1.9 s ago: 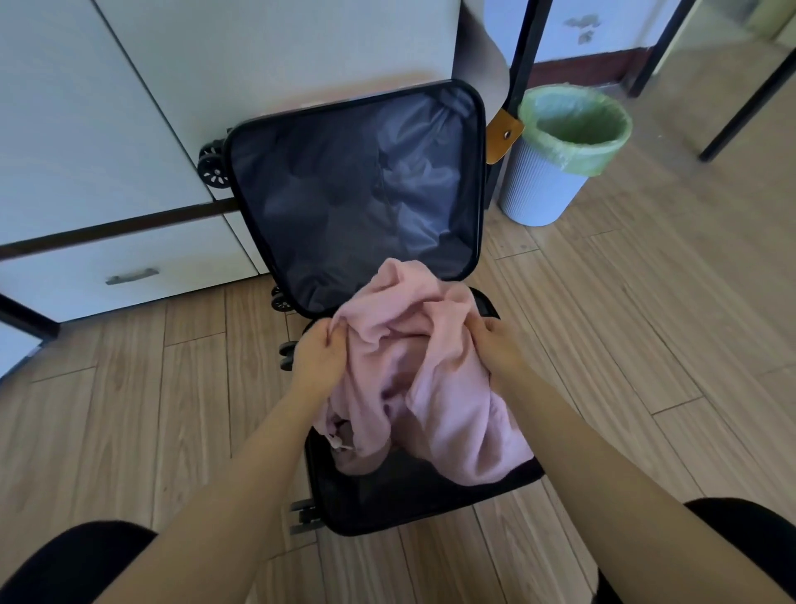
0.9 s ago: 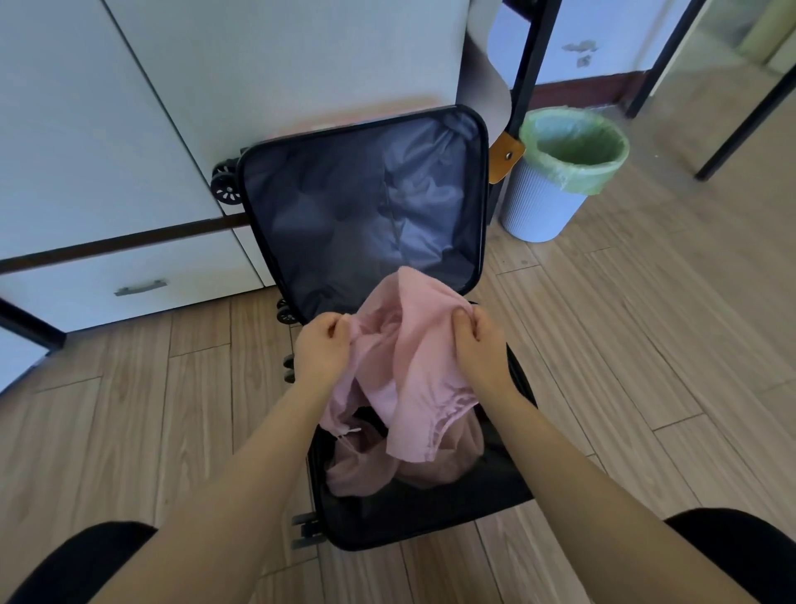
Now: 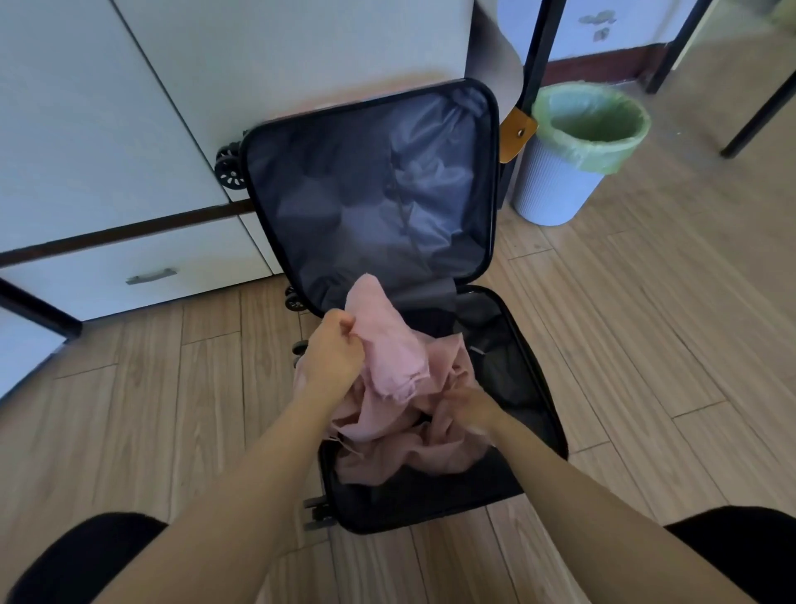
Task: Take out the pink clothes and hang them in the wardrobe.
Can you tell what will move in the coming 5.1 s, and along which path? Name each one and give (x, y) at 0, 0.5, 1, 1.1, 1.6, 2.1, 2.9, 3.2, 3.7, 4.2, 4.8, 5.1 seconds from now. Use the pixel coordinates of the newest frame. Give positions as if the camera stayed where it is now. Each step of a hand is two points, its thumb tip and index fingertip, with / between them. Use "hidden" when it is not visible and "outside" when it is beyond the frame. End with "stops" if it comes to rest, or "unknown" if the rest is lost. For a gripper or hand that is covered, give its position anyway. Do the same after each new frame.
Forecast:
pink zip-neck top: (398, 392) (403, 389) (423, 318) (418, 282) hidden hidden hidden hidden hidden hidden hidden hidden
left hand: (348, 332)/(353, 324) (394, 373)/(391, 352) (404, 244)/(400, 244) (388, 167)/(395, 166) unknown
right hand: (443, 427)/(438, 424) (449, 373)/(451, 380) (433, 204)/(447, 182) (432, 116)/(446, 74) unknown

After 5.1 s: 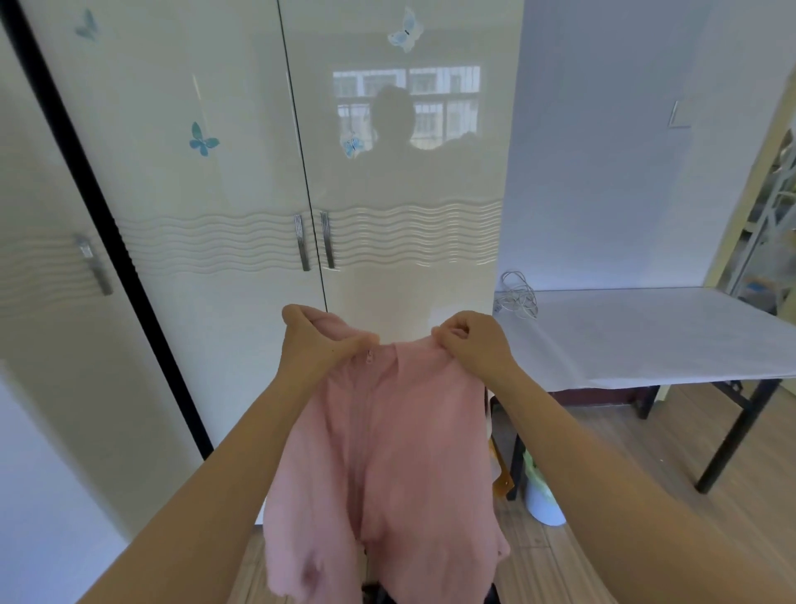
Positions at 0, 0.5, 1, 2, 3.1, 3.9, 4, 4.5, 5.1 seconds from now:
pink zip-neck top: (388, 463) (378, 462) (384, 493) (286, 509) outside outside outside outside outside
left hand: (377, 334)/(322, 313) (296, 324)/(308, 325) (321, 355)/(324, 334) (215, 361)/(232, 354) outside outside outside outside unknown
right hand: (436, 327)/(440, 335) (445, 326)/(420, 330) (418, 364)/(418, 374) (259, 393)/(283, 411) outside outside outside outside unknown

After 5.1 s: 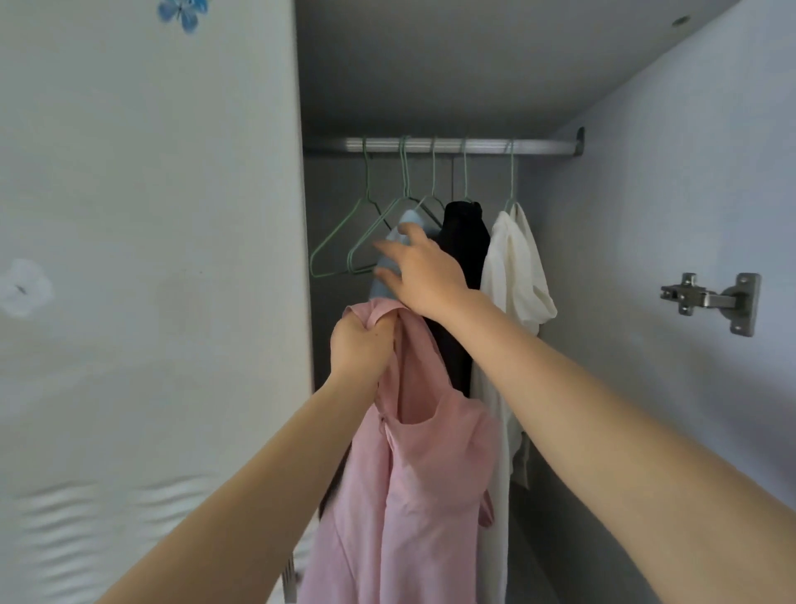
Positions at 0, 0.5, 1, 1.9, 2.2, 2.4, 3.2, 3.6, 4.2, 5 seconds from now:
pink zip-neck top: (410, 467) (414, 439) (450, 429) (446, 433) (432, 431) (425, 429) (436, 445) (431, 436) (445, 434) (457, 494)
mint green wire hanger: (400, 214) (400, 214) (400, 214) (413, 229) (403, 229) (405, 230) (406, 234) (422, 224) (435, 226) (409, 271)
light blue sweatshirt: (396, 255) (432, 289) (498, 292) (457, 361) stops
left hand: (386, 300)/(385, 305) (395, 295)/(397, 301) (438, 272)/(447, 278) (424, 276)/(436, 281) (416, 277)/(427, 283) (411, 277)/(419, 280) (418, 318)/(425, 320) (412, 313)/(414, 315) (424, 306)/(446, 301) (480, 333)/(510, 320)
right hand: (378, 266)/(374, 239) (467, 242)/(453, 248) (532, 232)/(510, 222) (470, 243)/(466, 238) (431, 242)/(435, 266) (428, 251)/(426, 251) (475, 228)/(477, 235) (460, 220)/(462, 233) (475, 254)/(467, 261) (500, 280)/(497, 260)

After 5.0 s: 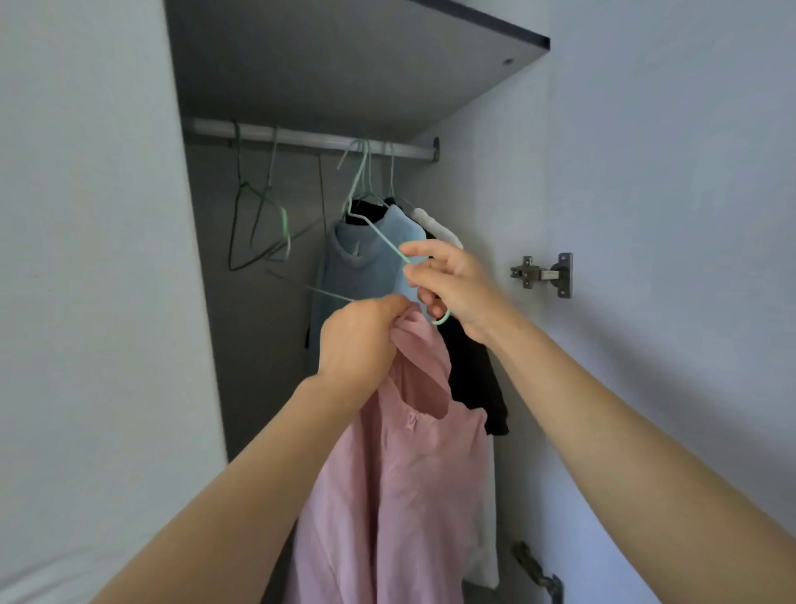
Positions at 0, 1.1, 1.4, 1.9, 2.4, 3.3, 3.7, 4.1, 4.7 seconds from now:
pink zip-neck top: (392, 473) outside outside outside outside hidden hidden hidden hidden
mint green wire hanger: (357, 255) outside hidden hidden hidden hidden hidden hidden hidden
left hand: (394, 318)/(415, 304) (712, 564)/(770, 513) (680, 546)/(712, 468) (663, 479)/(743, 474) (478, 355)/(486, 361) (377, 416)/(379, 446) (378, 425)/(380, 410) (395, 455)/(417, 457) (458, 438)/(508, 500)
right hand: (405, 268)/(399, 250) (748, 202)/(697, 261) outside unknown

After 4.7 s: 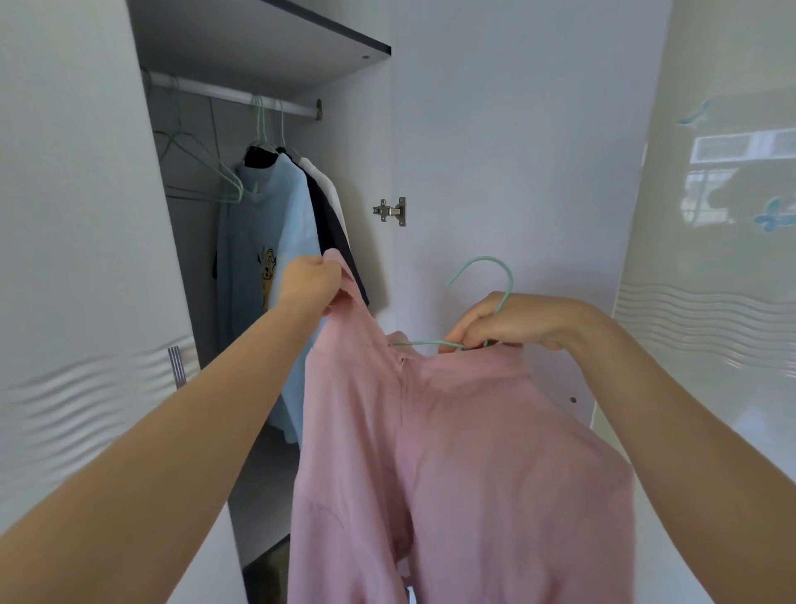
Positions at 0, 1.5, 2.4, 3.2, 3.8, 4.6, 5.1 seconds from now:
pink zip-neck top: (442, 467) (467, 458) (452, 449) (463, 470) (449, 457) (413, 446) (412, 434)
mint green wire hanger: (466, 344) (467, 323) (485, 340) (471, 317) (468, 293) (398, 285) (380, 274)
left hand: (321, 263)/(338, 278) (394, 344)/(390, 335) (338, 265)/(348, 275) (418, 318)/(416, 291) (395, 278)/(403, 288) (338, 286)/(349, 288) (322, 280)/(333, 283)
right hand: (470, 347)/(444, 359) (457, 318)/(440, 329) (456, 359)/(461, 373) (452, 295)/(447, 306) (484, 286)/(462, 325) (475, 312)/(466, 331) (466, 301)/(485, 324)

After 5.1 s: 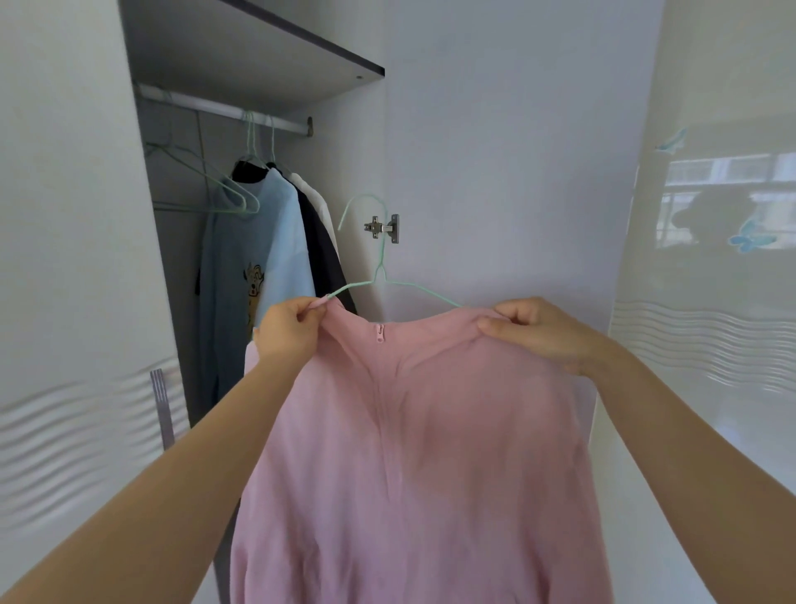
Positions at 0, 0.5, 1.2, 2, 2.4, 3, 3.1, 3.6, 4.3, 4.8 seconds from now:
pink zip-neck top: (417, 461) (372, 422) (329, 349) (303, 323) (274, 302) (265, 292) (266, 291) (279, 293) (284, 325) (274, 317)
mint green wire hanger: (381, 293) (325, 252) (315, 193) (281, 176) (248, 148) (238, 144) (239, 145) (241, 157) (253, 165) (253, 165)
left hand: (319, 299)/(331, 302) (302, 298)/(302, 301) (296, 248)/(281, 238) (289, 237)/(271, 210) (273, 210)/(259, 194) (262, 201)/(249, 180) (261, 202)/(248, 180) (266, 209)/(252, 185) (282, 234)/(268, 208) (321, 291)/(329, 282)
right hand: (472, 321)/(489, 345) (404, 271)/(418, 287) (344, 236)/(347, 231) (294, 191)/(284, 189) (268, 167)/(258, 159) (250, 161)/(247, 153) (248, 165)/(247, 156) (256, 173)/(251, 168) (289, 217)/(280, 212) (338, 283)/(338, 296)

